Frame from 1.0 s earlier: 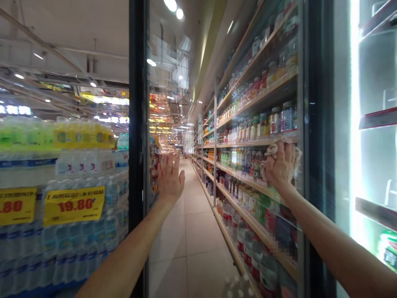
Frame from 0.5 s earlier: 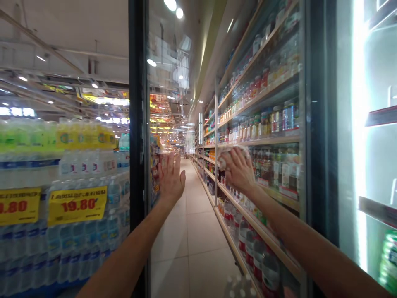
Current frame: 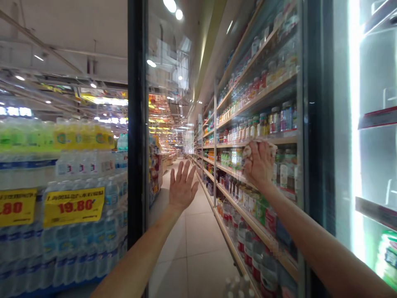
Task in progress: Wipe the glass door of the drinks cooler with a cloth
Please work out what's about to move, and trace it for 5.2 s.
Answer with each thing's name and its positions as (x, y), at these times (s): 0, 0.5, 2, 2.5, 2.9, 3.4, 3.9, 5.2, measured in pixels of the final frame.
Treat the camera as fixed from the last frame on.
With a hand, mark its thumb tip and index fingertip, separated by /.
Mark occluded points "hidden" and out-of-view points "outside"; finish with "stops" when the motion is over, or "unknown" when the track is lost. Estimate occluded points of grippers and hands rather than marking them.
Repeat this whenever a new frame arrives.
crumpled off-white cloth: (259, 152) (249, 154) (226, 171) (258, 155) (264, 151) (226, 157) (205, 161) (175, 146)
left hand: (195, 181)/(195, 167) (195, 181)/(195, 166) (195, 181)/(195, 167) (195, 181)/(195, 167) (195, 181)/(195, 168) (195, 182)/(194, 168) (195, 182)/(193, 167) (183, 144)/(174, 132)
right hand: (245, 160)/(248, 145) (238, 164)/(236, 149) (224, 184)/(216, 171) (245, 159)/(250, 145) (253, 158)/(254, 143) (224, 167)/(217, 155) (205, 176)/(197, 163) (246, 159)/(249, 143)

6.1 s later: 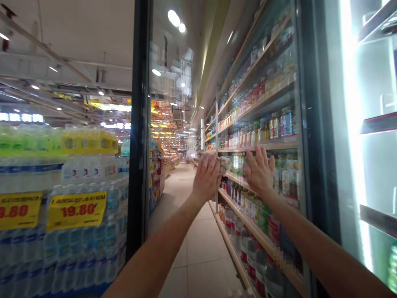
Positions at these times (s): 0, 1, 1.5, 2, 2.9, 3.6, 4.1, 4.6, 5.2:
crumpled off-white cloth: (213, 166) (179, 156) (191, 160) (209, 171) (192, 163) (205, 173) (188, 170) (186, 165) (178, 166)
left hand: (220, 173)/(221, 159) (185, 156)/(176, 144) (199, 164)/(195, 151) (217, 180)/(219, 165) (202, 170)/(198, 155) (213, 184)/(212, 169) (196, 175)/(191, 161) (195, 170)/(188, 157) (187, 171)/(179, 158)

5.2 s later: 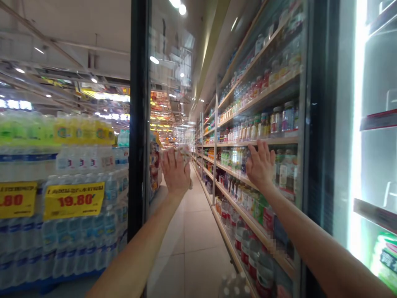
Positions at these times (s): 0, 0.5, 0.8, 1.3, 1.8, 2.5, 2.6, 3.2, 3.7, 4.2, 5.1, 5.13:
crumpled off-white cloth: (179, 158) (173, 159) (211, 179) (211, 178) (190, 165) (204, 189) (205, 196) (216, 184) (213, 174) (196, 158) (206, 156) (196, 153)
left hand: (188, 164)/(180, 150) (183, 165)/(177, 151) (218, 188)/(222, 175) (219, 187)/(222, 173) (199, 174)/(196, 160) (204, 199)/(209, 187) (209, 207)/(216, 197) (221, 198)/(228, 187) (220, 184)/(224, 172) (205, 165)/(204, 152) (211, 165)/(212, 151) (205, 160)/(204, 147)
right hand: (249, 159)/(249, 145) (249, 159)/(249, 146) (249, 159)/(249, 146) (248, 160)/(250, 145) (242, 174)/(243, 159) stops

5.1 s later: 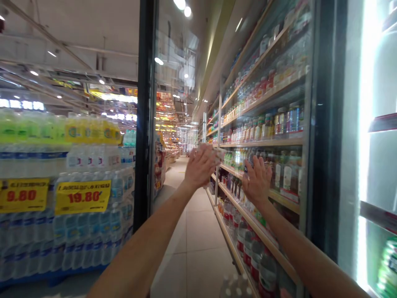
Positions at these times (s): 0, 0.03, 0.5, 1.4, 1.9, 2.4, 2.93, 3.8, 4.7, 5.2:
crumpled off-white cloth: (208, 156) (199, 153) (223, 164) (189, 149) (200, 158) (210, 178) (204, 177) (207, 175) (266, 169) (297, 178)
left hand: (214, 165)/(215, 151) (208, 160)/(207, 147) (232, 175)/(236, 162) (198, 154)/(192, 141) (210, 164)/(205, 150) (216, 187)/(215, 172) (211, 187)/(210, 173) (211, 182)/(209, 168) (200, 186)/(196, 172) (214, 190)/(215, 176)
right hand: (243, 175)/(245, 161) (243, 175)/(244, 161) (243, 174)/(247, 159) (244, 174)/(246, 159) (239, 177)/(239, 162) (233, 179)/(234, 165) (233, 185)/(234, 171) (230, 189)/(230, 174) (256, 178)/(259, 167) (285, 182)/(292, 172)

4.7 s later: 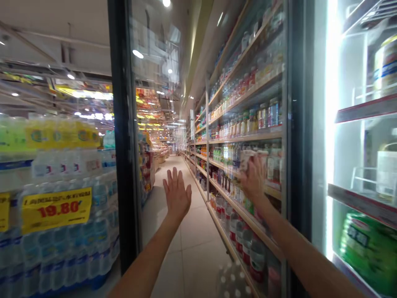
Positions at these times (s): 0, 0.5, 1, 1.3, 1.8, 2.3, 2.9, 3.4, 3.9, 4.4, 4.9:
crumpled off-white cloth: (251, 163) (279, 169) (263, 183) (218, 202) (228, 205) (247, 200) (252, 205) (260, 211) (255, 206) (265, 202) (230, 210)
left hand: (189, 185)/(185, 171) (203, 188)/(204, 174) (205, 189)/(205, 175) (203, 200)/(203, 185) (201, 203)/(202, 190) (201, 205)/(202, 192) (200, 207)/(200, 194) (199, 211)/(200, 198) (198, 219)/(199, 206) (195, 222)/(198, 208) (183, 223)/(188, 209)
right hand: (242, 172)/(245, 161) (268, 174)/(274, 164) (251, 195)/(252, 183) (217, 216)/(212, 208) (224, 218)/(221, 207) (239, 214)/(238, 201) (242, 217)/(241, 206) (250, 222)/(251, 209) (245, 218)/(247, 207) (255, 210)/(258, 200) (225, 222)/(222, 212)

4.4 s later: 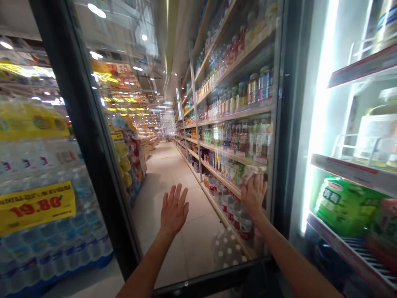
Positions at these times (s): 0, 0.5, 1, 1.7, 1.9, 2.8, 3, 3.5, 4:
crumpled off-white cloth: (252, 176) (219, 188) (184, 203) (164, 200) (158, 197) (218, 154) (217, 175) (214, 165) (210, 171)
left hand: (186, 202)/(187, 190) (173, 205)/(176, 191) (156, 211)/(156, 196) (145, 211)/(142, 196) (141, 209)/(137, 195) (181, 175)/(177, 161) stops
right hand: (243, 185)/(246, 175) (214, 199)/(211, 190) (186, 216)/(179, 206) (164, 216)/(154, 205) (157, 216)/(148, 203) (209, 168)/(210, 155) (212, 189)/(210, 178) (207, 176)/(205, 167) (203, 185)/(201, 177)

